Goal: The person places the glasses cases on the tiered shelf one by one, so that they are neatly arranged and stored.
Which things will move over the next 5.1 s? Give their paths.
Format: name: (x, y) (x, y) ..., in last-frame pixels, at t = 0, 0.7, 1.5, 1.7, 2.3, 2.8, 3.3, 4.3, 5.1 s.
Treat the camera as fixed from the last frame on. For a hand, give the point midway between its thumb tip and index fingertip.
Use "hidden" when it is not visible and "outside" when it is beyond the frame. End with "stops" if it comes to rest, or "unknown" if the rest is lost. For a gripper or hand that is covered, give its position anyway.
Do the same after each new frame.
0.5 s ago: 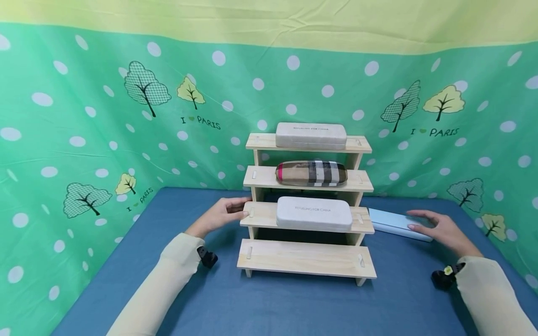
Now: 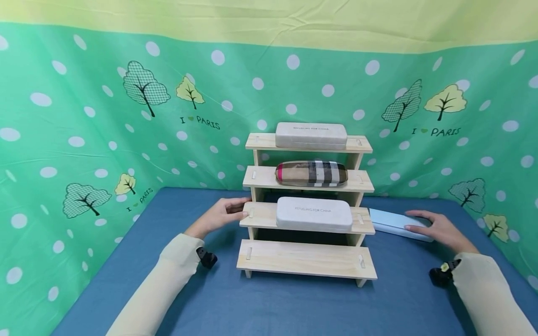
light blue glasses case: (400, 225) (398, 223) (399, 224) (400, 225) (407, 220) (416, 211) (425, 202) (368, 229) (325, 263)
right hand: (406, 221) (404, 225) (407, 229) (407, 228) (416, 224) (426, 215) (435, 205) (376, 234) (333, 265)

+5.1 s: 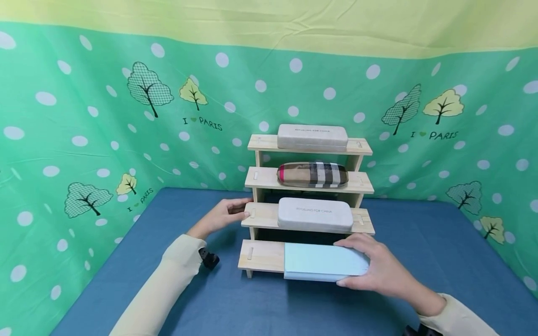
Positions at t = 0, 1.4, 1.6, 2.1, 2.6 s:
light blue glasses case: (326, 262) (312, 258) stops
right hand: (334, 265) (318, 262) (317, 260) (316, 259) (321, 260)

